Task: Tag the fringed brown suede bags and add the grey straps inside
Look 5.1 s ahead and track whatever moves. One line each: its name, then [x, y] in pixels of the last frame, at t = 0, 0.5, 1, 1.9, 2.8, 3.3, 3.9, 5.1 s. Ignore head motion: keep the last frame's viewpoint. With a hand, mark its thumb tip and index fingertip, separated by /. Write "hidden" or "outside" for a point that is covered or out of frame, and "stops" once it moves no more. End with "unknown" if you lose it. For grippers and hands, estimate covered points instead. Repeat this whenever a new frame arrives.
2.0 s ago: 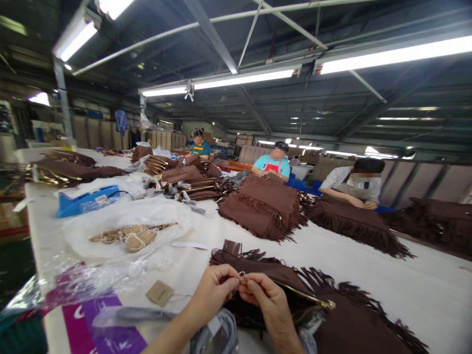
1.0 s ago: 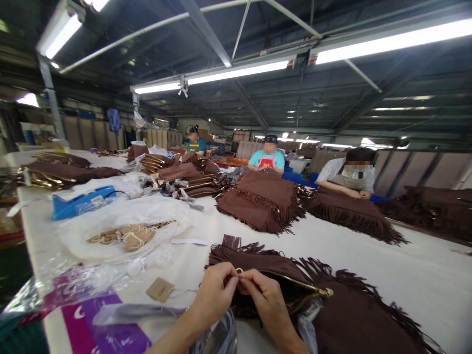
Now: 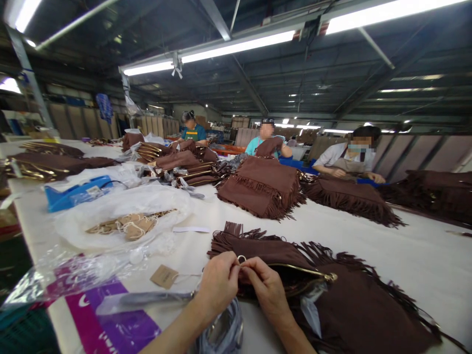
fringed brown suede bag: [265, 262] [264, 263] [266, 271] [264, 266] [247, 267] [254, 258] [253, 282] [285, 303]
coiled grey wrapped strap: [221, 327] [221, 323] [216, 337] [259, 295] hidden hidden [242, 294] hidden
left hand: [234, 268]/[238, 276] [233, 264]/[237, 271] [222, 262]/[235, 257] [222, 251]/[228, 255] [202, 272]/[208, 273] [235, 283]/[243, 289] [303, 352]/[303, 346] [210, 295]/[215, 289]
right hand: [242, 267]/[241, 275] [243, 266]/[237, 266] [234, 330]/[237, 301] [270, 293]/[280, 298] [253, 304]/[250, 312] [326, 293]/[319, 292] [315, 349]/outside [264, 295]/[258, 277]

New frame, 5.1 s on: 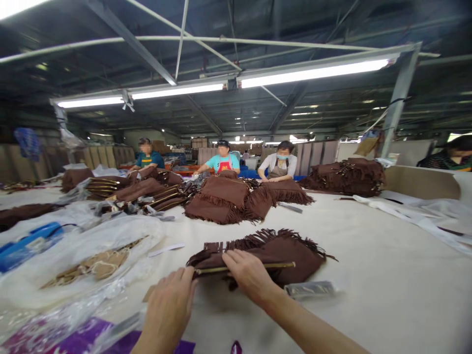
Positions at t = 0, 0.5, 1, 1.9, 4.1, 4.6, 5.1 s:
fringed brown suede bag: [236, 263] [331, 289] outside [373, 276] stops
fringed brown suede bag: [289, 256] [289, 256] [277, 258] [250, 270] [241, 261] stops
brown cardboard hang tag: hidden hidden hidden hidden [105, 273] [129, 245] [197, 249]
left hand: [190, 280]/[193, 277] [219, 294]/[223, 302] [272, 298]/[278, 292] [213, 278]/[211, 282] [117, 246]/[116, 249] [135, 219]/[134, 222] [208, 231]/[206, 231]

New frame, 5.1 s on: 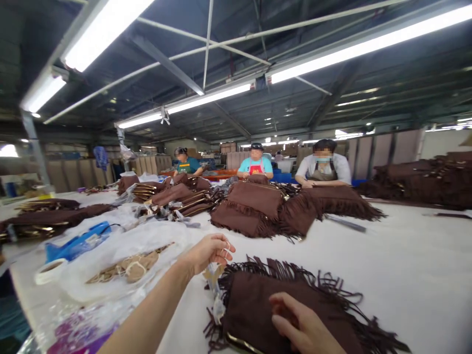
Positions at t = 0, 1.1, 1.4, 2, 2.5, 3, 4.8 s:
fringed brown suede bag: [284, 311] [284, 311] [284, 311] [284, 311] [284, 311] [284, 311] [283, 323]
brown cardboard hang tag: [218, 271] [286, 306] [306, 315] [309, 323] [322, 342] outside hidden
left hand: [231, 250]/[229, 249] [173, 257]/[176, 262] [150, 250]/[153, 245] [289, 309]/[293, 303] [268, 300]/[269, 310] [281, 334]/[283, 316] [207, 309]/[223, 313]

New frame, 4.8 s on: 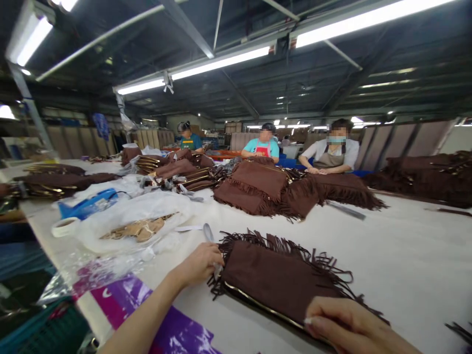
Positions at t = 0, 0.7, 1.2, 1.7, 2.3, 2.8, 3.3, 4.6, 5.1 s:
fringed brown suede bag: [280, 282] [258, 267] [260, 270] [261, 271] [259, 272] [258, 271] [258, 273] [262, 264] [262, 264]
brown cardboard hang tag: hidden [232, 307] [241, 308] [240, 309] [241, 309] [242, 309] [242, 311] [245, 302] [236, 301]
left hand: [209, 267]/[223, 272] [214, 272]/[220, 271] [213, 265]/[216, 271] [212, 264]/[217, 269] [212, 261]/[215, 267] [213, 260]/[217, 265] [217, 264]/[222, 267] [210, 255]/[212, 257] [216, 253]/[217, 256]

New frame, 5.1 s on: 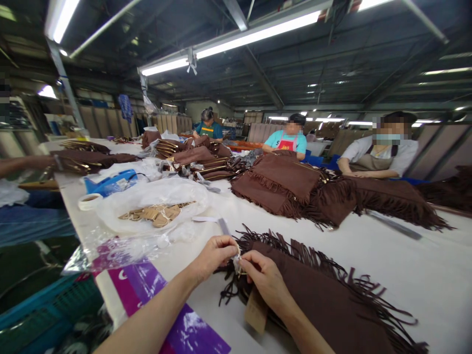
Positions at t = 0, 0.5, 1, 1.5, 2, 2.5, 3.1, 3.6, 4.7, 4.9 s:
brown cardboard hang tag: [257, 311] [255, 307] [267, 312] [256, 262] [248, 251] [243, 261] [209, 258] stops
left hand: [238, 254]/[238, 257] [243, 268]/[240, 273] [241, 261]/[239, 262] [232, 249]/[229, 248] [236, 249]/[235, 250] [232, 257]/[239, 249] [174, 240]/[179, 241] [174, 238]/[180, 242] [258, 286]/[262, 289] [323, 347]/outside
right hand: [241, 260]/[242, 269] [246, 257]/[244, 266] [247, 257]/[250, 264] [263, 269]/[255, 245] [252, 255]/[244, 253] [249, 263]/[242, 258] [243, 253]/[240, 260] [195, 230]/[194, 238] unknown

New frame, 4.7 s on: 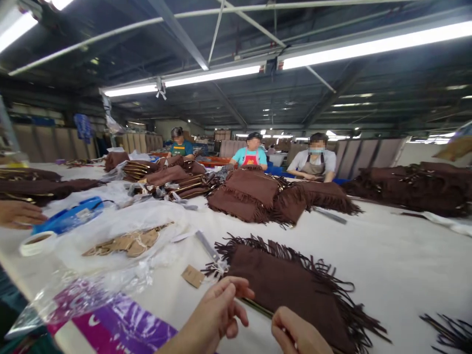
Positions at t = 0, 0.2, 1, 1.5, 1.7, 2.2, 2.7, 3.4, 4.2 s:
fringed brown suede bag: [284, 290] [284, 290] [286, 288] [281, 284] [278, 283] [275, 279] [275, 279] [278, 284] [281, 286]
small white strip label: hidden hidden [330, 326] [265, 287] [261, 287] [258, 282] [250, 284] hidden hidden
left hand: [235, 283]/[240, 287] [282, 314]/[275, 339] [257, 269]/[254, 280] [249, 251]/[248, 262] [245, 250]/[245, 260] [241, 251]/[243, 258] [240, 251]/[243, 258] [241, 256]/[245, 264] [243, 261]/[247, 269]

